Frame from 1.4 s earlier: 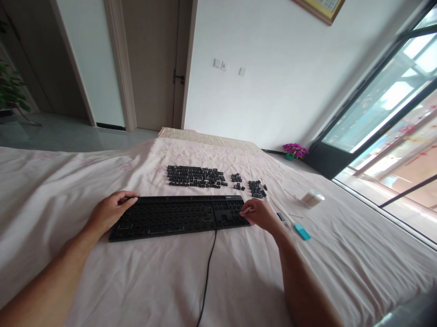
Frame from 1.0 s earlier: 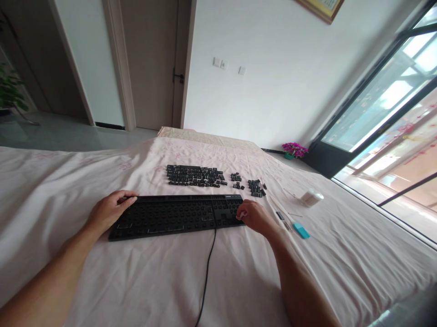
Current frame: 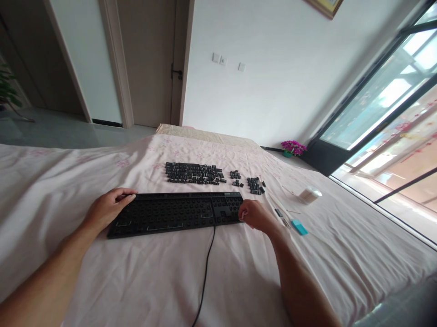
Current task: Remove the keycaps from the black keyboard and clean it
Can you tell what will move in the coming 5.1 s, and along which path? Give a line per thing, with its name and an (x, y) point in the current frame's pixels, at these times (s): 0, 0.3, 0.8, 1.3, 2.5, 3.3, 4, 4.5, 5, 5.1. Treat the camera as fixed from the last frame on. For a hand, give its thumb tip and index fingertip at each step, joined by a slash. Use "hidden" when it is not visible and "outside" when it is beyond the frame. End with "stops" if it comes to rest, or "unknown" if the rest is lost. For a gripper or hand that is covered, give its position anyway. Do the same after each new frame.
cotton swab: (242, 213) (245, 209) (227, 215) (227, 215) (218, 205) hidden hidden hidden hidden hidden
right hand: (249, 216)/(240, 219) (245, 211)/(243, 212) (233, 214)/(226, 217) (233, 217)/(224, 220) (219, 203)/(219, 205) (226, 202)/(219, 204) (229, 202)/(219, 202) (230, 205)/(220, 207) (221, 193)/(215, 195) (217, 191)/(211, 194)

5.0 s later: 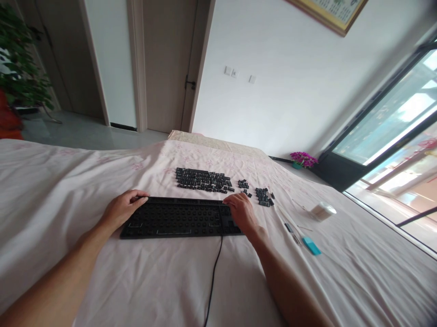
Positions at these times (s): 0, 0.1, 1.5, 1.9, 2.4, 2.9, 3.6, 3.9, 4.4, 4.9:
cotton swab: hidden hidden hidden (177, 207) hidden hidden hidden hidden (186, 210) (167, 219)
right hand: (230, 202)/(224, 203) (226, 200)/(220, 203) (221, 209)/(214, 212) (181, 205)/(175, 209) (173, 207)/(166, 212) (210, 208)/(204, 210) (167, 211)/(160, 216) (192, 211)/(183, 217) (190, 207)/(185, 211) (174, 217)/(165, 222)

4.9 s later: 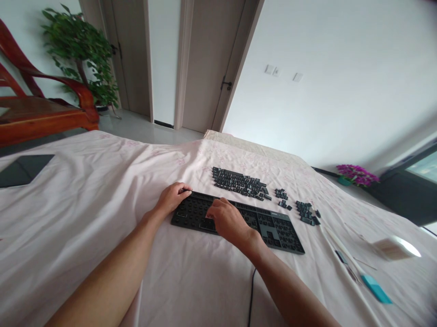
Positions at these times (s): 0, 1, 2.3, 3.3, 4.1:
cotton swab: (210, 216) (214, 224) (230, 218) (220, 226) hidden
right hand: (217, 216)/(208, 219) (219, 222)/(213, 227) (226, 218)/(225, 216) (231, 229)/(221, 235) (254, 233)/(245, 237)

